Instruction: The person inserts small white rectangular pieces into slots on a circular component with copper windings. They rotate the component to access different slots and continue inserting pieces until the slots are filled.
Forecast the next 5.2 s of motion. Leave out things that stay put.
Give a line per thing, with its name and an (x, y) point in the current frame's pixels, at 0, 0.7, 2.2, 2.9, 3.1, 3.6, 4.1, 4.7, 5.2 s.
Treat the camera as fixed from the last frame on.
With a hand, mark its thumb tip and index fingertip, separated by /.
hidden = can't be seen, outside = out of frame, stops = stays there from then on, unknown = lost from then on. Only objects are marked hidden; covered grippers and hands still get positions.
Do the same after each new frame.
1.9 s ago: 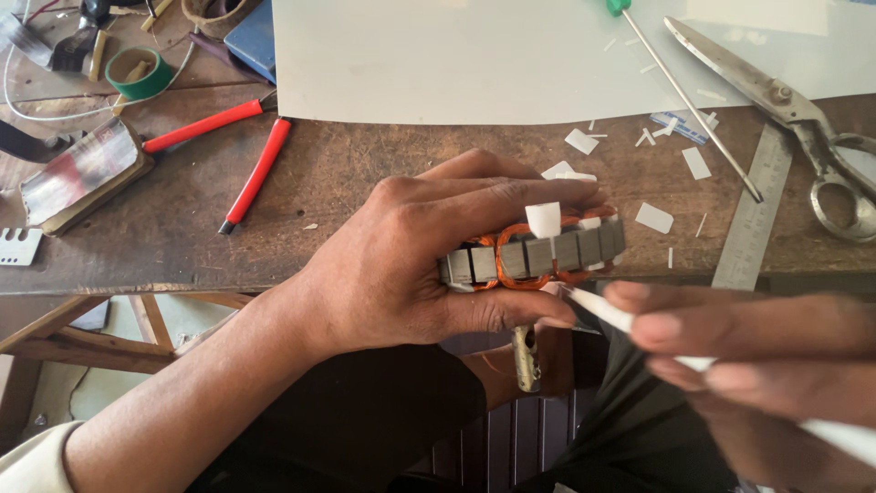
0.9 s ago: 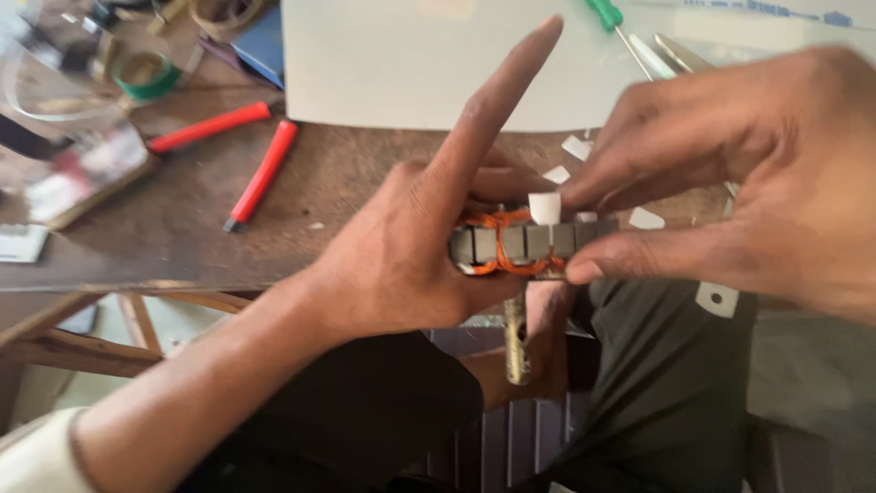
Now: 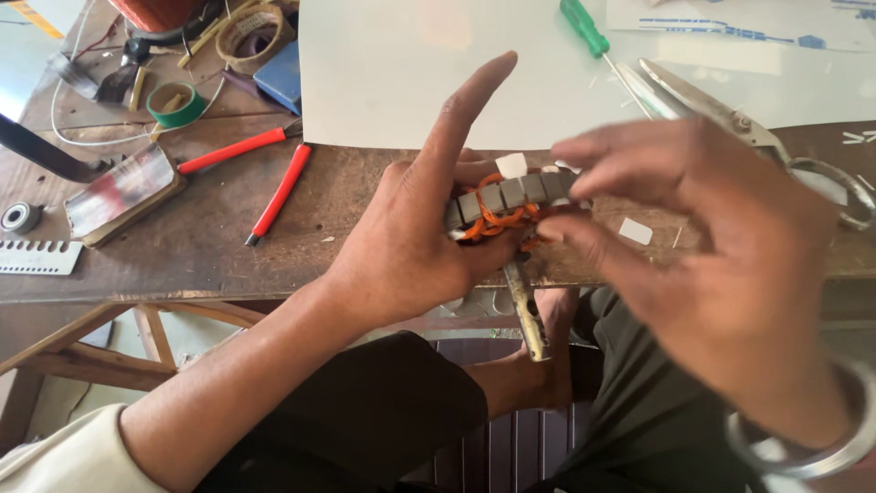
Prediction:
copper-wound stator with shaft: (512, 204) (509, 211) (535, 233) (530, 211) (527, 210) (521, 201) (514, 185) (510, 192) (509, 182)
small white insulation piece: (512, 166) (516, 171) (559, 195) (562, 171) (564, 174) (560, 148) (526, 203) (536, 197) (531, 180)
left hand: (524, 239)/(496, 40) (530, 238)/(493, 55) (558, 255)/(512, 28) (541, 243)/(522, 24) (534, 241)/(535, 15) (521, 214)/outside (522, 233)/(524, 78) (515, 217)/(541, 126) (509, 216)/(521, 124)
right hand: (553, 221)/(578, 179) (549, 223)/(564, 207) (572, 252)/(535, 171) (563, 220)/(550, 189) (559, 229)/(547, 188) (578, 217)/(543, 135) (571, 220)/(565, 183) (582, 226)/(554, 208) (549, 214)/(546, 190)

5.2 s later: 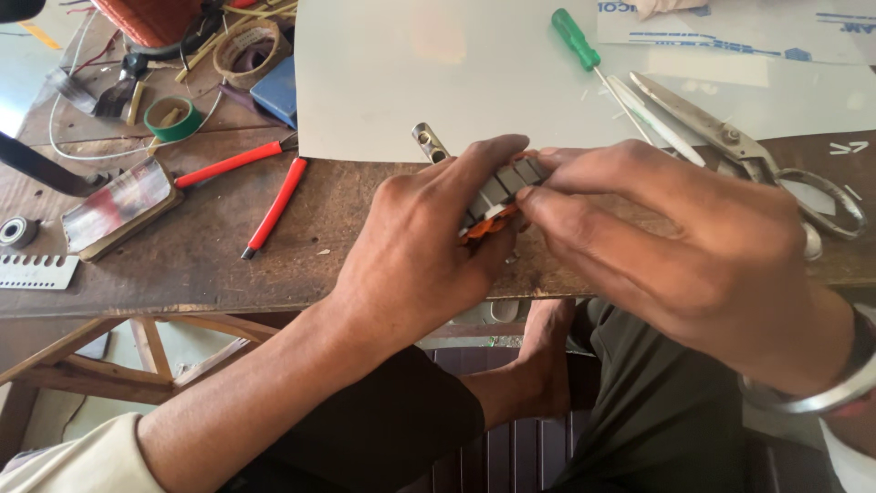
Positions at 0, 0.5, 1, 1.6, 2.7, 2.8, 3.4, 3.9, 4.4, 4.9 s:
copper-wound stator with shaft: (501, 196) (500, 194) (499, 196) (498, 185) (504, 186) (501, 189) (501, 193) (498, 185) (501, 188) (484, 225)
small white insulation piece: (523, 194) (525, 194) (524, 194) (521, 174) (524, 181) (523, 186) (527, 188) (522, 178) (538, 174) (539, 168)
left hand: (503, 228)/(512, 139) (508, 224)/(514, 139) (505, 223)/(521, 136) (501, 213)/(511, 118) (519, 212)/(521, 134) (500, 225)/(512, 139) (501, 222)/(457, 54) (493, 216)/(473, 55) (512, 217)/(451, 56) (462, 231)/(457, 108)
right hand: (540, 228)/(538, 204) (513, 206)/(511, 196) (525, 224)/(529, 211) (523, 207)/(527, 182) (553, 220)/(546, 202) (562, 208)/(549, 195) (540, 219)/(566, 212) (527, 198)/(527, 175) (556, 173)/(564, 169) (567, 165)/(559, 157)

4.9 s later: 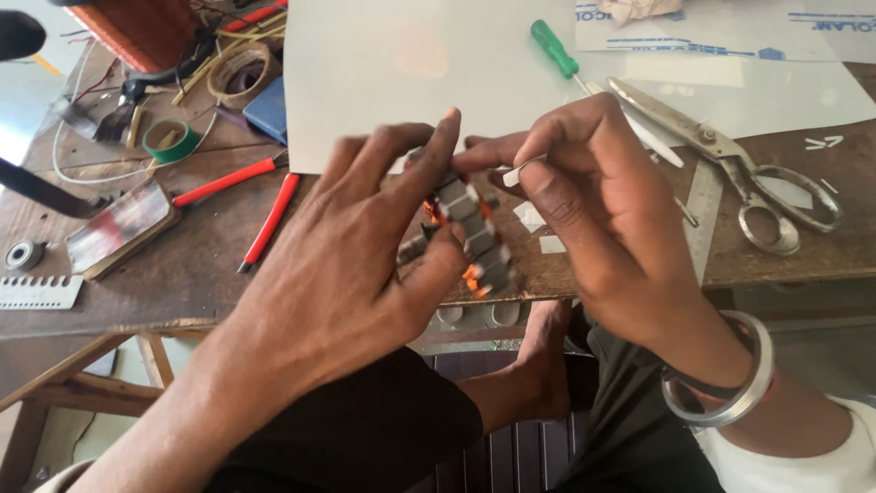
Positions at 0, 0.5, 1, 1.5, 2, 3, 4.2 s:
copper-wound stator with shaft: (465, 233) (476, 212) (477, 223) (469, 232) (467, 241) (454, 217) (478, 242)
small white insulation piece: (513, 177) (554, 174) (542, 191) (533, 199) (529, 201) (519, 186) (507, 261)
left hand: (446, 239)/(437, 121) (477, 243)/(471, 161) (484, 276)/(481, 124) (476, 256)/(504, 171) (482, 288)/(510, 184) (461, 235)/(495, 170) (488, 274)/(499, 181)
right hand: (538, 173)/(533, 165) (579, 178)/(584, 173) (559, 211)/(554, 185) (550, 216)/(540, 190) (544, 222)/(534, 200) (529, 207)/(524, 195) (513, 294)/(529, 277)

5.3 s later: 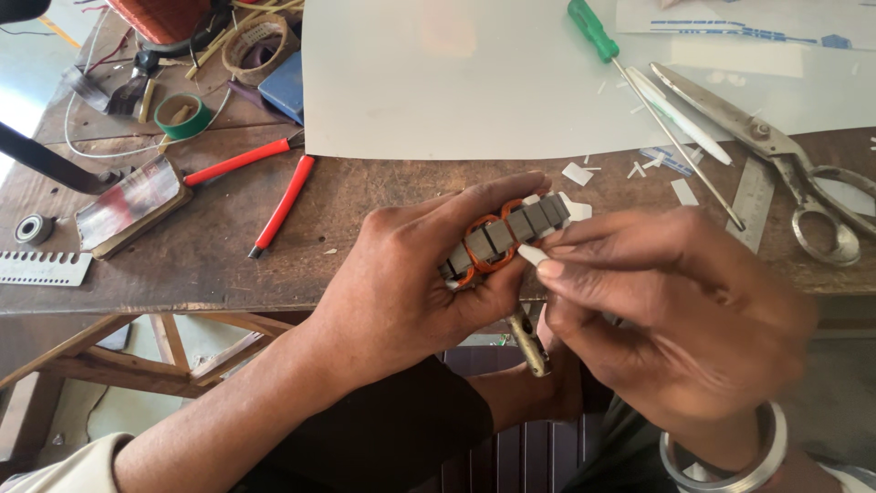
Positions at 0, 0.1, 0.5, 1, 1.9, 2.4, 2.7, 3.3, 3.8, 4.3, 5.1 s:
copper-wound stator with shaft: (504, 236) (504, 236) (505, 232) (504, 229) (501, 220) (498, 214) (495, 212) (513, 284) (522, 310) (523, 297) (475, 214)
small white insulation piece: (532, 255) (531, 251) (528, 250) (526, 243) (524, 223) (521, 217) (517, 222) (539, 301) (546, 344) (536, 319) hidden
left hand: (517, 274)/(536, 173) (517, 273)/(535, 169) (501, 266)/(542, 166) (502, 266)/(530, 171) (515, 252)/(522, 164) (511, 242)/(514, 161) (519, 236)/(517, 153) (559, 356)/(545, 205) (570, 377)/(562, 241) (558, 363)/(548, 234) (522, 270)/(466, 59)
right hand: (536, 285)/(556, 267) (533, 287)/(552, 271) (547, 310)/(548, 281) (537, 321)/(536, 274) (530, 292)/(522, 243) (549, 253)/(546, 228) (547, 240)/(537, 226) (551, 324)/(551, 259) (552, 346)/(569, 301) (551, 316)/(576, 279) (529, 186)/(518, 157)

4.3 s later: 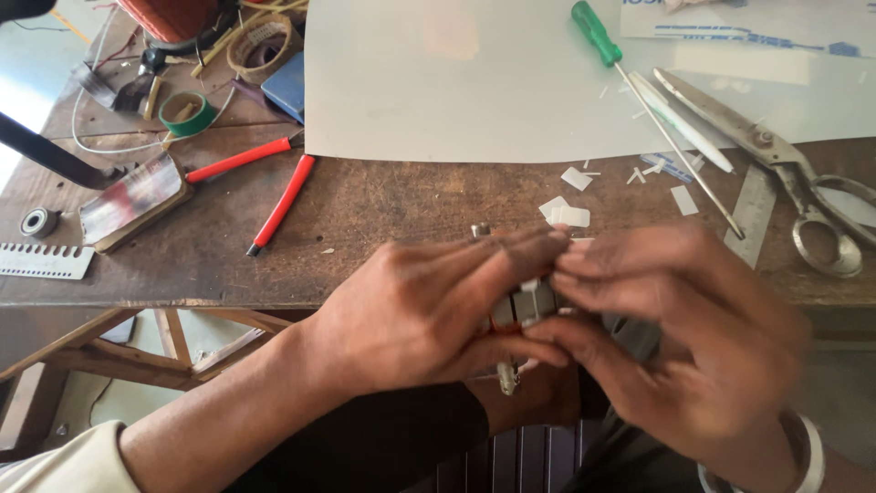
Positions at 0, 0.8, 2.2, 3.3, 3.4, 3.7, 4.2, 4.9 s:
copper-wound stator with shaft: (517, 301) (471, 217) (475, 246) (461, 250) (460, 248) (461, 248) (448, 242) (452, 242)
white pen: (682, 120) (682, 120) (682, 120) (682, 120) (682, 120) (682, 120) (682, 120) (801, 23)
left hand: (551, 368)/(544, 239) (517, 274)/(463, 62) (480, 278)/(481, 201) (478, 293)/(487, 213) (480, 291)/(484, 205) (453, 286)/(475, 203) (465, 292)/(496, 140) (490, 288)/(472, 182)
right hand: (545, 321)/(571, 284) (526, 190)/(515, 161) (561, 280)/(526, 243) (557, 294)/(525, 266) (546, 285)/(524, 266) (529, 273)/(517, 257) (633, 129)/(626, 112) (775, 77)/(768, 70)

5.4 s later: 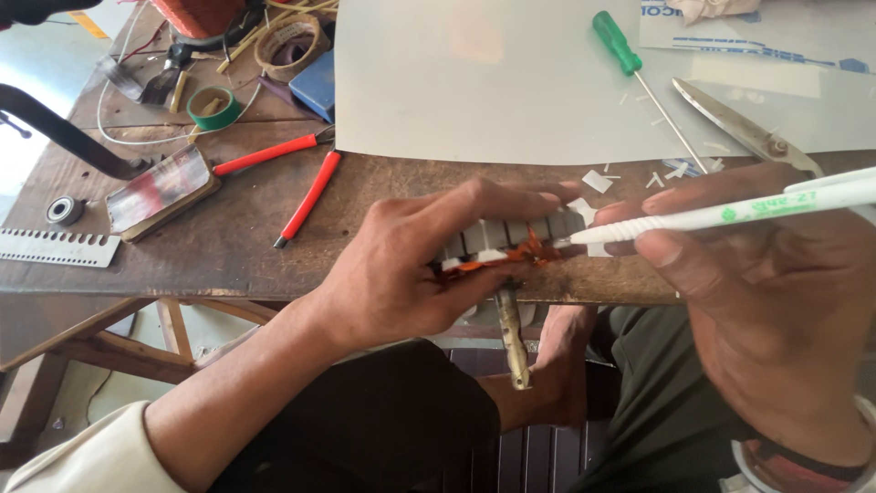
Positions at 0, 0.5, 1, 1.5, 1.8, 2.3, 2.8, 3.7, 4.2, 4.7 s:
copper-wound stator with shaft: (506, 244) (505, 243) (505, 242) (515, 242) (497, 238) (473, 220) (473, 225) (479, 228) (480, 229) (495, 217)
white pen: (725, 214) (714, 229) (707, 246) (641, 392) (802, 247) (681, 142) stops
small white insulation piece: (598, 251) (598, 251) (598, 251) (598, 251) (598, 251) (598, 251) (595, 268) (590, 299) (603, 255) (573, 222)
left hand: (521, 274)/(539, 203) (519, 271)/(531, 204) (520, 274)/(535, 205) (516, 276)/(530, 206) (498, 266)/(525, 197) (479, 253)/(489, 137) (480, 220)/(508, 174) (473, 208)/(509, 173) (468, 227)/(515, 168) (484, 237)/(528, 178)
right hand: (656, 243)/(666, 209) (626, 243)/(636, 227) (635, 263)/(635, 245) (585, 338)/(574, 303) (689, 240)/(686, 220) (621, 278)/(620, 237) (586, 323)/(596, 238) (612, 316)/(613, 295) (630, 265)/(628, 242) (587, 231)/(603, 209)

